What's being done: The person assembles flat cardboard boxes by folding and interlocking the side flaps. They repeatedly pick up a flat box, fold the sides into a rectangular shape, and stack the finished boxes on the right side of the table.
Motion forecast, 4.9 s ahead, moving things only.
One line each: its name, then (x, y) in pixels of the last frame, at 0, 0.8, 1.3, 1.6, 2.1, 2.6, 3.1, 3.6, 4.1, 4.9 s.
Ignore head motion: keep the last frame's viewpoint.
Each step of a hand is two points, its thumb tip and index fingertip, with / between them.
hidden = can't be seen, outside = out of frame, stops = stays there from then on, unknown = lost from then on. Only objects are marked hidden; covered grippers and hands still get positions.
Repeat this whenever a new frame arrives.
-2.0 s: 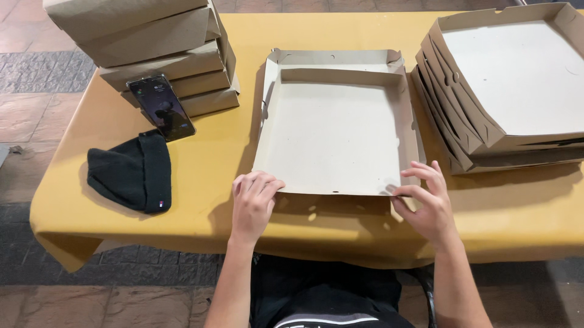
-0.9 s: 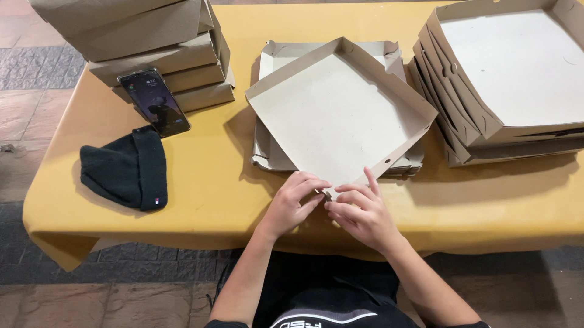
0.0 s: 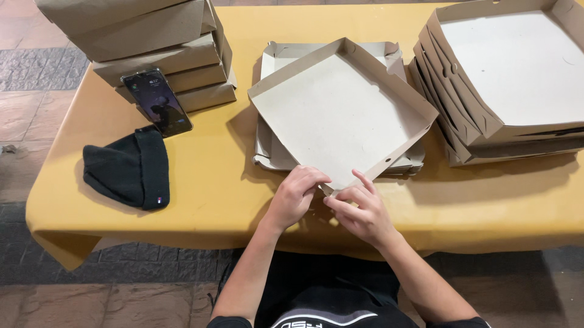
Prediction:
brown cardboard box tray with white inside: (338, 118) (338, 117) (338, 116) (337, 117) (317, 118) (384, 100) (549, 77) (583, 67) (555, 69) (543, 67)
left hand: (315, 182)/(330, 181) (312, 181)/(330, 184) (328, 194)/(329, 183) (336, 196)/(330, 187) (309, 208)/(306, 207) (349, 202)/(346, 202) (465, 164)/(463, 159) (520, 142)/(519, 128) (517, 134)/(515, 117) (398, 165)/(398, 141)
right hand: (332, 205)/(327, 202) (328, 196)/(324, 192) (332, 197)/(327, 194) (366, 180)/(364, 173) (412, 163)/(440, 137) (434, 179)/(478, 153) (479, 184)/(535, 158) (462, 185)/(500, 157) (455, 188)/(489, 158) (423, 162)/(418, 146)

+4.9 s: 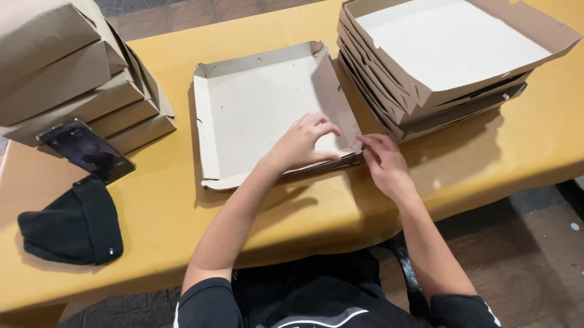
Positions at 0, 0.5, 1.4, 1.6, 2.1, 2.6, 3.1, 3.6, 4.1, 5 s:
brown cardboard box tray with white inside: (272, 114) (269, 114) (266, 115) (267, 115) (269, 112) (273, 112) (261, 133) (263, 133) (262, 124) (268, 131)
left hand: (342, 160)/(337, 137) (308, 157)/(308, 156) (304, 149)/(304, 150) (305, 156)/(304, 154) (223, 179)/(226, 176) (208, 180)/(215, 178) (239, 211)/(241, 212) (266, 214)/(283, 197) (271, 208)/(285, 186) (239, 187)/(250, 181)
right hand: (365, 151)/(358, 137) (362, 148)/(353, 137) (336, 137)/(341, 127) (342, 138)/(346, 128) (343, 140)/(343, 137) (349, 141)/(350, 138) (362, 144)/(361, 130) (309, 189)/(302, 179) (281, 212)/(279, 207) (289, 215)/(291, 202)

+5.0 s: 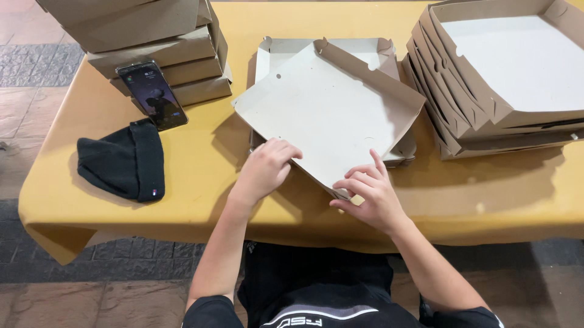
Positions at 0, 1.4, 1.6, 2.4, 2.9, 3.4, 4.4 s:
left hand: (285, 162)/(297, 159) (318, 189)/(318, 180) (318, 189)/(318, 181) (314, 171)/(322, 168) (308, 168)/(326, 159) (296, 156)/(293, 143) (283, 177)/(277, 173)
right hand: (331, 199)/(336, 187) (327, 192)/(329, 181) (321, 191)/(328, 191) (318, 186)/(318, 184) (313, 180)/(315, 175) (323, 194)/(326, 179) (385, 165)/(379, 161)

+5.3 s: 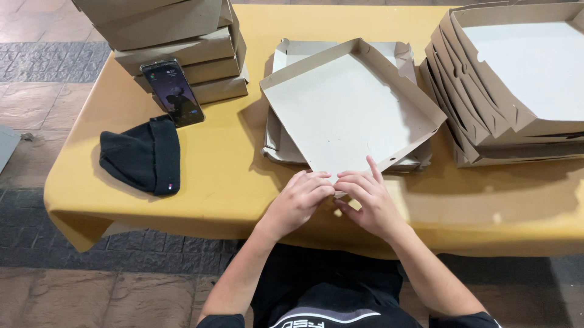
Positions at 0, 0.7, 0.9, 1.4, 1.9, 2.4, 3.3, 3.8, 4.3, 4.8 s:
brown cardboard box tray with white inside: (349, 114) (347, 114) (348, 113) (349, 112) (350, 113) (332, 122) (468, 85) outside outside outside
left hand: (329, 196)/(334, 193) (319, 187)/(328, 186) (317, 185)/(333, 187) (318, 179)/(342, 170) (331, 205)/(336, 177) (301, 194)/(296, 192) (394, 173)/(390, 175) (525, 127)/(522, 123) (563, 99)/(555, 95) (580, 108)/(567, 107)
right hand: (335, 199)/(333, 188) (333, 205)/(331, 204) (333, 201)/(332, 200) (326, 191)/(330, 185) (336, 190)/(339, 178) (417, 157)/(433, 138) (526, 162)/outside (545, 153)/outside (507, 154)/(544, 130) (502, 155)/(547, 127)

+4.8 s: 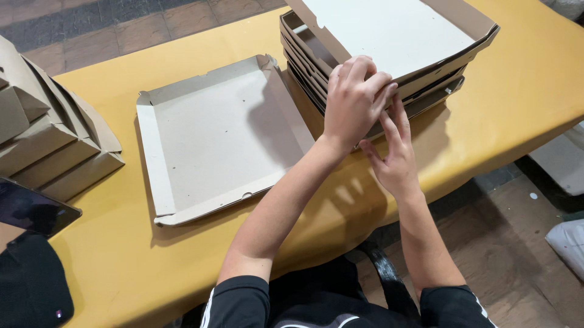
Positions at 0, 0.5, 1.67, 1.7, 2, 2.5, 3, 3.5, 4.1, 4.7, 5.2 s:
brown cardboard box tray with white inside: (392, 26) (391, 23) (385, 35) stops
left hand: (394, 83)/(387, 85) (368, 82)/(378, 75) (372, 118)/(370, 102) (373, 117)/(368, 102) (364, 113)/(368, 102) (369, 114)/(375, 98) (343, 123)/(342, 88) (291, 183)/(291, 162) (277, 171)/(274, 173) (276, 181)/(274, 173) (268, 183)/(268, 171)
right hand: (363, 140)/(381, 106) (371, 121)/(381, 94) (488, 68)/(501, 20) (503, 61)/(520, 12) (498, 43)/outside (489, 57)/(478, 19) (423, 67)/(409, 48) (312, 148)/(300, 140) (319, 147)/(313, 142) stops

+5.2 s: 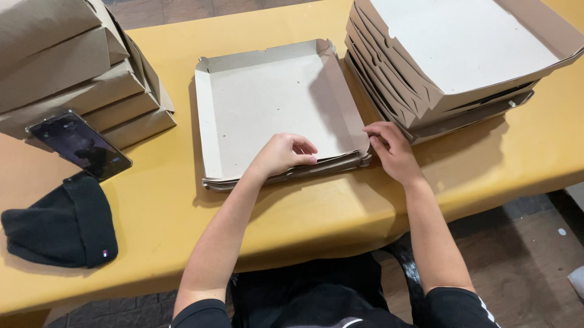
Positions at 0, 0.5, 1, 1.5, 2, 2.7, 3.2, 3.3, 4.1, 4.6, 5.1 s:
brown cardboard box tray with white inside: (276, 111) (275, 111) (275, 107) (274, 108) (275, 110) (275, 109) (277, 111) (278, 110) (275, 120) (277, 125) (275, 109)
left hand: (314, 164)/(315, 153) (323, 162)/(319, 157) (323, 146)/(325, 144) (330, 151)/(328, 148) (325, 152)/(320, 152) (224, 174)/(221, 174) (225, 179)/(227, 178) (220, 178)/(225, 177) (247, 196)/(257, 195) (303, 202)/(324, 199) (306, 184)/(311, 171)
right hand: (373, 138)/(364, 130) (375, 143)/(362, 129) (378, 137)/(368, 128) (359, 139)/(364, 129) (363, 139)/(364, 133) (355, 143)/(353, 140) (360, 140)/(356, 140) (360, 140)/(356, 139) (374, 140)/(361, 130) (351, 155)/(343, 143) (322, 189)/(307, 187)

